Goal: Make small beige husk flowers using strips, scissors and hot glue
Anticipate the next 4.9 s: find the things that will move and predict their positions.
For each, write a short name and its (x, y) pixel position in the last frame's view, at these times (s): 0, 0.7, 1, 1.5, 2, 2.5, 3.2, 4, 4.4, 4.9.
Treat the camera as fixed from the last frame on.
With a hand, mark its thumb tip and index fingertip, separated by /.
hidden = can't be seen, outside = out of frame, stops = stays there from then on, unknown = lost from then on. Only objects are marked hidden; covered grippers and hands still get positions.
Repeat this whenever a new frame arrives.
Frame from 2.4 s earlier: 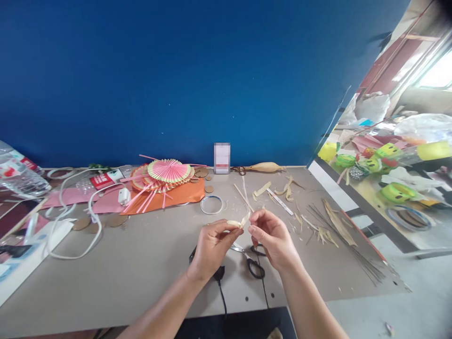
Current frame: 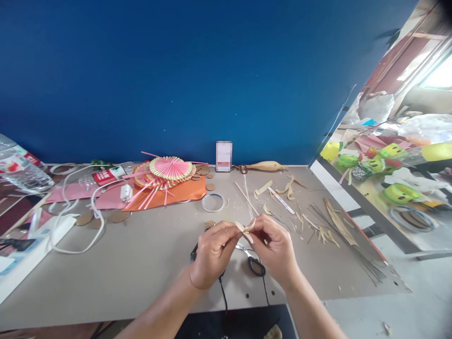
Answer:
small beige husk flower: (244, 231) (241, 232) (234, 223) (240, 226) (238, 217) (237, 215) (237, 218) (256, 246) (255, 247) (253, 240)
beige husk petal: hidden hidden hidden hidden (264, 210) (251, 212) (249, 218) (249, 232) (245, 234) (251, 214)
left hand: (238, 236)/(246, 234) (235, 236)/(240, 236) (231, 232)/(235, 234) (235, 234)/(240, 236) (237, 226)/(242, 227) (238, 225)/(241, 224) (236, 226)/(241, 229) (257, 253)/(252, 260) (257, 256)/(252, 259) (252, 246)/(248, 251)
right hand: (249, 234)/(246, 236) (248, 239)/(243, 238) (269, 223)/(264, 226) (273, 215)/(271, 218) (264, 212)/(265, 218) (250, 218)/(253, 222) (244, 223)/(247, 227) (253, 240)/(250, 244) (249, 240)/(247, 245) (253, 221)/(254, 226)

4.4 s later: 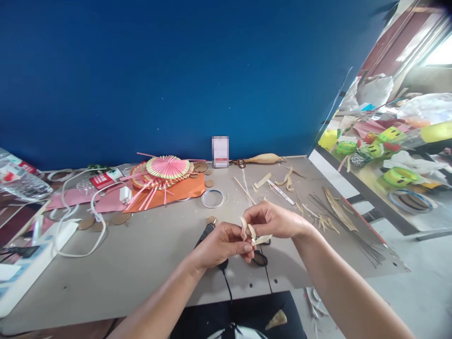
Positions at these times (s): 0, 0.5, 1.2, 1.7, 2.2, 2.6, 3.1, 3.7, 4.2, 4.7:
small beige husk flower: (254, 239) (252, 232) (239, 210) (239, 214) (234, 213) (225, 206) (228, 200) (228, 197) (239, 200) (243, 208)
beige husk petal: (244, 227) (249, 208) (255, 210) (251, 212) (251, 213) (264, 207) (239, 197) (235, 193) (245, 197) (248, 204)
left hand: (256, 248)/(252, 251) (251, 239)/(248, 243) (238, 216)/(241, 221) (235, 220)/(240, 226) (233, 220)/(237, 221) (228, 215)/(231, 216) (230, 206)/(234, 210) (227, 203)/(232, 204) (237, 207)/(242, 207) (240, 215)/(245, 220)
right hand: (248, 233)/(246, 238) (251, 215)/(252, 219) (251, 215)/(251, 222) (249, 217)/(247, 223) (248, 217)/(248, 225) (262, 211)/(264, 216) (236, 201)/(237, 207) (231, 202)/(229, 205) (242, 207)/(240, 210) (247, 215)/(244, 219)

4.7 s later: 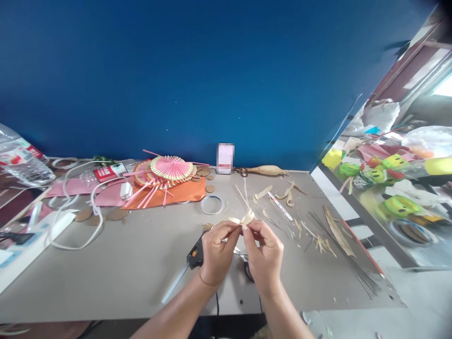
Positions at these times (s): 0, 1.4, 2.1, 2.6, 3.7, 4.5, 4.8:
small beige husk flower: (243, 220) (244, 234) (243, 235) (241, 238) (237, 245) (236, 246) (226, 237)
left hand: (239, 228)/(243, 233) (240, 239)/(243, 249) (240, 239)/(246, 235) (236, 241)/(239, 250) (232, 249)/(236, 254) (230, 250)/(237, 254) (223, 248)/(230, 245)
right hand: (246, 229)/(243, 232) (250, 236)/(248, 245) (249, 237)/(249, 248) (250, 241)/(246, 251) (247, 255)/(237, 247) (245, 256)/(243, 253) (263, 242)/(261, 250)

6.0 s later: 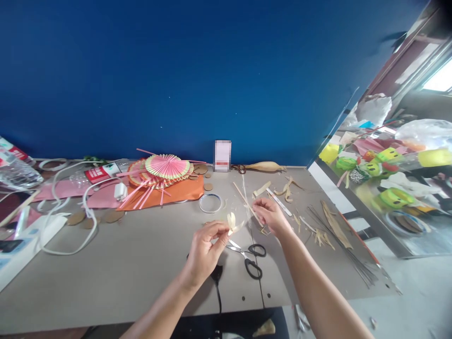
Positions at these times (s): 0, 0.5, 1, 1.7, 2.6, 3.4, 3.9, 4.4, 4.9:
small beige husk flower: (233, 225) (232, 220) (228, 221) (235, 230) (250, 259) (245, 260) (244, 255) (245, 247) (247, 242)
beige husk petal: (253, 211) (243, 221) (240, 223) (242, 229) (237, 229) (239, 254) (238, 249) (242, 240) hidden
left hand: (230, 235)/(233, 238) (234, 229)/(235, 234) (232, 229)/(233, 232) (235, 239)/(233, 245) (246, 268)/(243, 271) (242, 271)/(238, 273) (240, 265)/(238, 266) (241, 258)/(238, 254) (241, 251)/(243, 250)
right hand: (254, 206)/(253, 207) (245, 222)/(246, 225) (240, 226)/(241, 228) (239, 237)/(240, 242) (240, 234)/(240, 232) (242, 255)/(242, 259) (247, 269)/(238, 256) (241, 255)/(242, 251) (242, 252)/(245, 246)

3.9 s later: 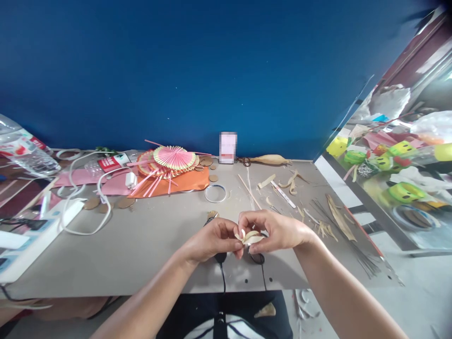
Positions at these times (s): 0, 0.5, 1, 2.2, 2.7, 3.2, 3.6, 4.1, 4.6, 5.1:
small beige husk flower: (249, 238) (250, 232) (252, 227) (243, 230) (238, 232) (241, 241) (244, 247) (247, 248) (240, 238) (242, 240)
beige husk petal: (243, 234) (247, 225) hidden hidden hidden hidden hidden hidden hidden hidden
left hand: (245, 247)/(243, 249) (246, 240)/(243, 238) (247, 234)/(248, 235) (237, 232)/(242, 240) (230, 235)/(239, 239) (232, 245)/(243, 243) (235, 251)/(247, 250) (240, 250)/(244, 256) (238, 243)/(237, 253) (241, 247)/(241, 256)
right hand: (252, 251)/(244, 239) (246, 239)/(247, 235) (247, 236)/(250, 231) (245, 245)/(244, 223) (244, 235)/(242, 229) (250, 233)/(242, 238) (250, 230)/(243, 238) (249, 230)/(252, 246) (244, 253)/(243, 241) (239, 250)/(244, 245)

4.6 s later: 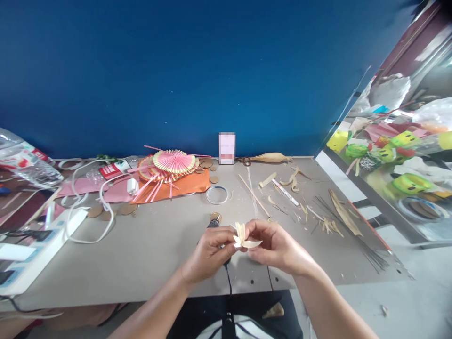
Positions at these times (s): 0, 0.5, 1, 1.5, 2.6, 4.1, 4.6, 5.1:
left hand: (241, 244)/(241, 255) (244, 248)/(245, 258) (247, 248)/(247, 257) (249, 249)/(246, 257) (250, 249)/(249, 257) (246, 240)/(243, 239) (242, 239)/(242, 247) (242, 242)/(240, 249)
right hand: (248, 254)/(246, 243) (243, 252)/(248, 246) (246, 250)/(249, 246) (245, 249)/(246, 246) (246, 250)/(248, 251) (243, 242)/(243, 242) (242, 245)/(238, 243) (242, 252)/(236, 243)

